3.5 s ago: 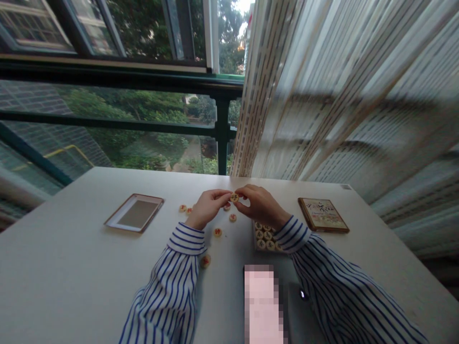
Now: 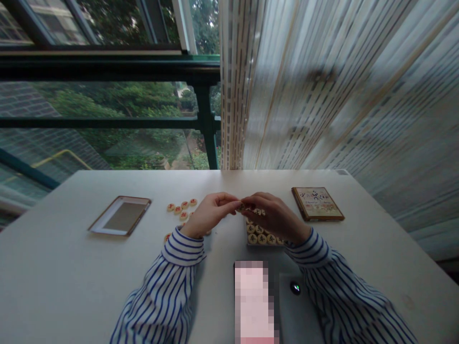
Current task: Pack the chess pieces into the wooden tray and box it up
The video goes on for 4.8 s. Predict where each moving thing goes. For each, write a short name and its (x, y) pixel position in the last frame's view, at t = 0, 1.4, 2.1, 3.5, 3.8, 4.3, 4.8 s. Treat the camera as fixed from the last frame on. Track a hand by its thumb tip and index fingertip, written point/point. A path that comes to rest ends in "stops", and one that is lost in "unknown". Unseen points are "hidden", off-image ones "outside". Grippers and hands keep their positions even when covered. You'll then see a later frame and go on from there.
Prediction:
round wooden chess piece with black character: (242, 205) (260, 210) (276, 207) (275, 210) stops
left hand: (241, 203)/(242, 204) (258, 212)/(260, 208) (250, 211)/(250, 208) (248, 218)/(247, 214) stops
right hand: (246, 213)/(241, 205) (263, 219)/(258, 210) (278, 210)/(275, 206) (275, 213)/(274, 210) stops

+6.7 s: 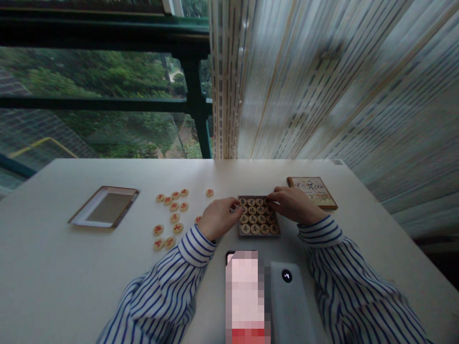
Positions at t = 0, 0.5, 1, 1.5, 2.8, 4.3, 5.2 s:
left hand: (244, 208)/(242, 205) (243, 208)/(241, 205) (243, 209)/(242, 205) (243, 209)/(242, 205) (267, 229)/(269, 219) unknown
right hand: (269, 203)/(268, 202) (269, 203)/(268, 202) (270, 203)/(268, 202) (270, 203)/(269, 201) (284, 234)/(274, 222) (282, 235)/(274, 223) (289, 230)/(280, 221)

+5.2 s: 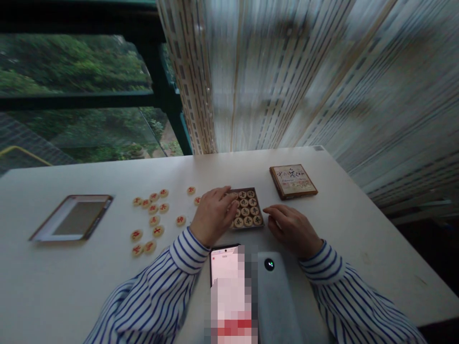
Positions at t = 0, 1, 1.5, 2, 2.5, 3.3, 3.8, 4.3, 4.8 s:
left hand: (236, 204)/(239, 196) (222, 232)/(226, 218) (220, 233)/(223, 219) (209, 229)/(214, 222) (212, 229)/(217, 221) (209, 223)/(212, 216) (205, 222)/(207, 214) (196, 208)/(194, 195) (198, 198)/(196, 191)
right hand: (271, 219)/(263, 212) (263, 216)/(254, 204) (260, 216)/(251, 206) (267, 206)/(262, 200) (269, 203)/(264, 198) (266, 203)/(262, 197) (267, 204)/(262, 199) (264, 199)/(258, 193) (246, 178)/(241, 173)

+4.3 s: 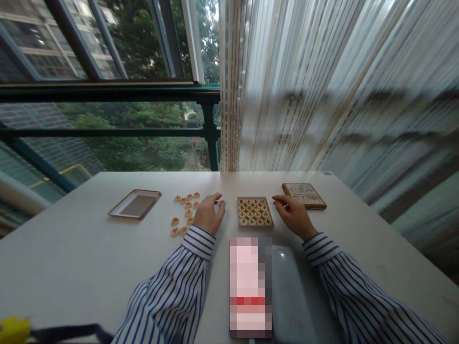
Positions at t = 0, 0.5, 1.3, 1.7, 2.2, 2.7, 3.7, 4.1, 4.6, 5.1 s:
round wooden chess piece with red character: (222, 203) (222, 203) (222, 203) (224, 198) (236, 196) (245, 198) (249, 198) stops
left hand: (223, 204)/(222, 195) (223, 200)/(222, 196) (224, 204)/(221, 207) (225, 199)/(224, 198) (238, 199)/(238, 195) (248, 203)/(247, 197) stops
right hand: (277, 203)/(272, 199) (263, 182)/(259, 180) (263, 193)/(257, 192) (261, 193)/(256, 194) (258, 196)/(253, 195) (252, 196)/(251, 197) (251, 196)/(252, 195) (251, 197)/(251, 196) (252, 198)/(253, 198) (254, 201)/(252, 199)

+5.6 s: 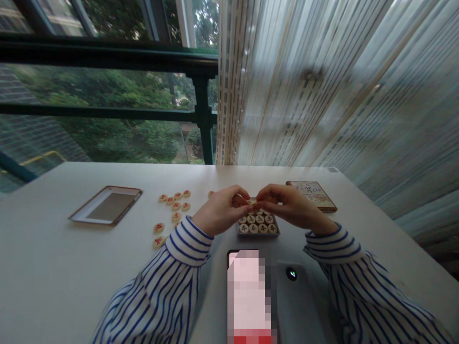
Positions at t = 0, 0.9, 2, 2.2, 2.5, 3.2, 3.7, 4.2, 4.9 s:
round wooden chess piece with red character: (252, 203) (254, 202) (254, 200) (253, 201) (253, 202) (255, 205) (263, 207) (271, 210) (274, 218)
left hand: (254, 209)/(251, 202) (253, 205)/(249, 197) (255, 205)/(249, 195) (254, 203)/(248, 194) (254, 203)/(249, 195) (254, 204)/(251, 199) (239, 211)/(238, 204) (239, 215)/(239, 208) (238, 217)/(241, 207)
right hand: (259, 205)/(257, 202) (258, 203)/(257, 199) (257, 204)/(253, 198) (258, 207)/(252, 198) (257, 209)/(252, 199) (258, 212)/(254, 205) (265, 212)/(262, 207) (273, 219)/(270, 218) (278, 224)/(275, 224)

